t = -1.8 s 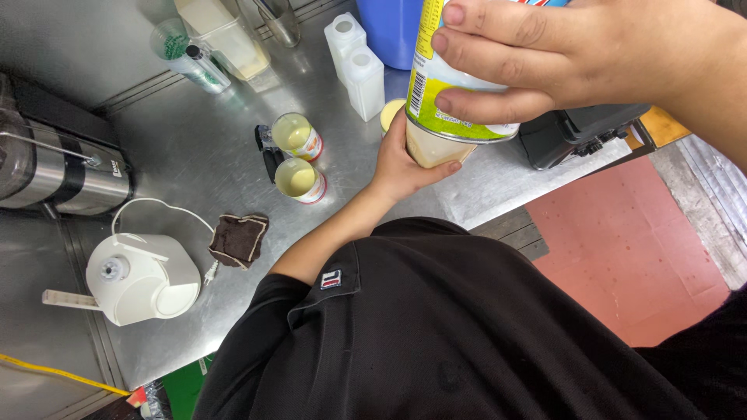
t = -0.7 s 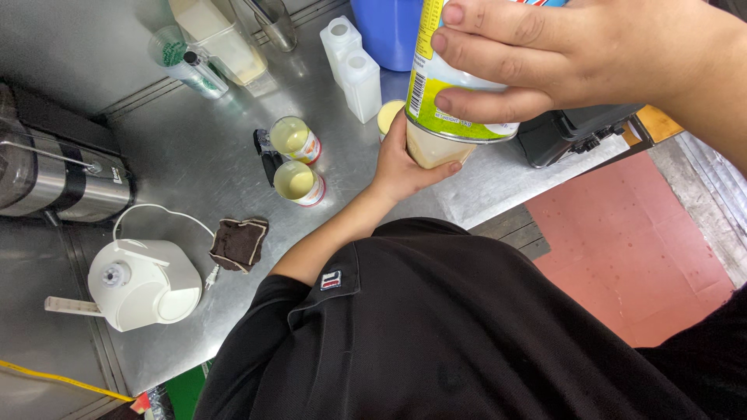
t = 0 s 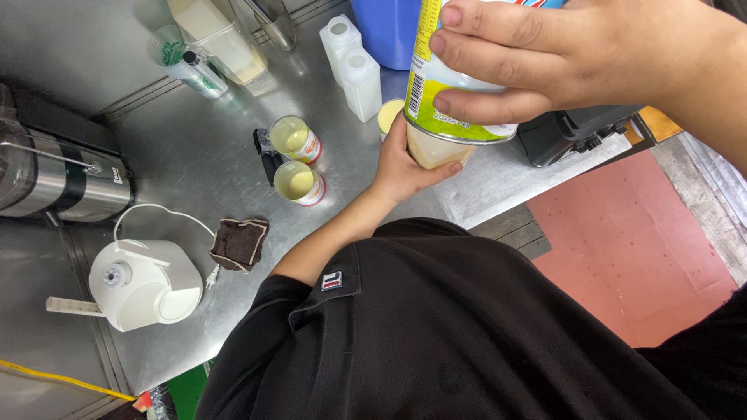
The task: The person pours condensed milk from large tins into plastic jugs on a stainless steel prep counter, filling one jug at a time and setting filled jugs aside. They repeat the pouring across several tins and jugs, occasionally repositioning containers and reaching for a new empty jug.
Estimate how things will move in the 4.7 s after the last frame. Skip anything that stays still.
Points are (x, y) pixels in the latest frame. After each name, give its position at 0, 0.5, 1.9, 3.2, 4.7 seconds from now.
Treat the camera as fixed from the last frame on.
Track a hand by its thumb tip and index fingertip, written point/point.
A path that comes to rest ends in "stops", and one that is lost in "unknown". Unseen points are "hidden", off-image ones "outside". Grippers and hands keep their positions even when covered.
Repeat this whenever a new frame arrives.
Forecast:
right hand: (501, 49)/(446, 88) (492, 71)/(442, 92) (500, 47)/(444, 88) (502, 45)/(451, 52) (513, 87)/(457, 34)

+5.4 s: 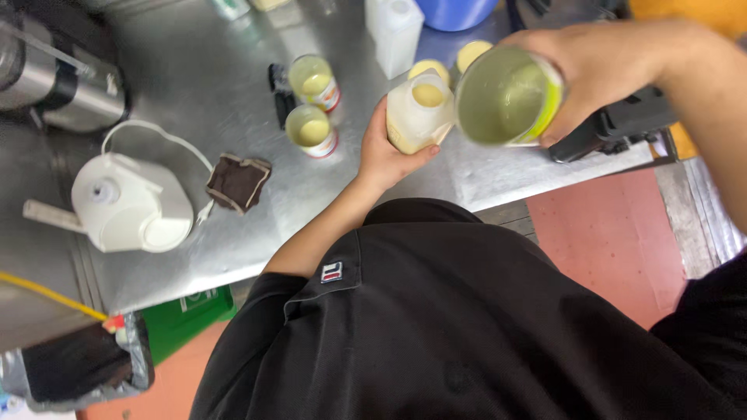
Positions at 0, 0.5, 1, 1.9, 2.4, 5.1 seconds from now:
square translucent plastic jug: (419, 113) (336, 193) (364, 200) (383, 156) (379, 158) (476, 112)
large condensed milk tin: (509, 97) (389, 141) (357, 118) stops
large condensed milk tin: hidden (496, 108) (496, 108) (489, 101) (503, 97) (594, 10)
left hand: (437, 148)/(403, 92) (362, 216)/(322, 174) (382, 218)/(356, 176) (411, 170)/(365, 120) (405, 166)/(370, 127) (482, 149)/(470, 66)
right hand: (548, 140)/(490, 69) (369, 163)/(376, 108) (399, 174)/(416, 142) (446, 105)/(525, 78) (463, 96)/(526, 66) (577, 77)/outside

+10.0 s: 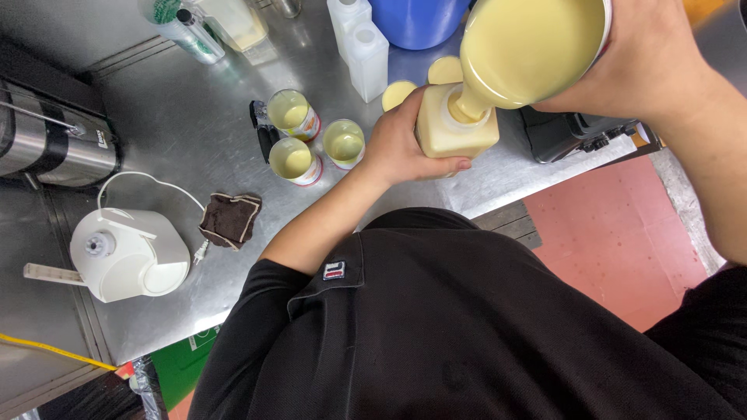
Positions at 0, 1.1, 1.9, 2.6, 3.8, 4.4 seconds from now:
square translucent plastic jug: (455, 126) (453, 121) (442, 120) (396, 154) (367, 195) (372, 200)
large condensed milk tin: hidden (531, 55) (534, 94) (498, 140) (471, 153) (471, 153)
left hand: (465, 166)/(445, 86) (466, 162)/(436, 86) (456, 159)/(420, 86) (416, 184)/(383, 129) (388, 216)/(353, 175) (392, 222)/(360, 181)

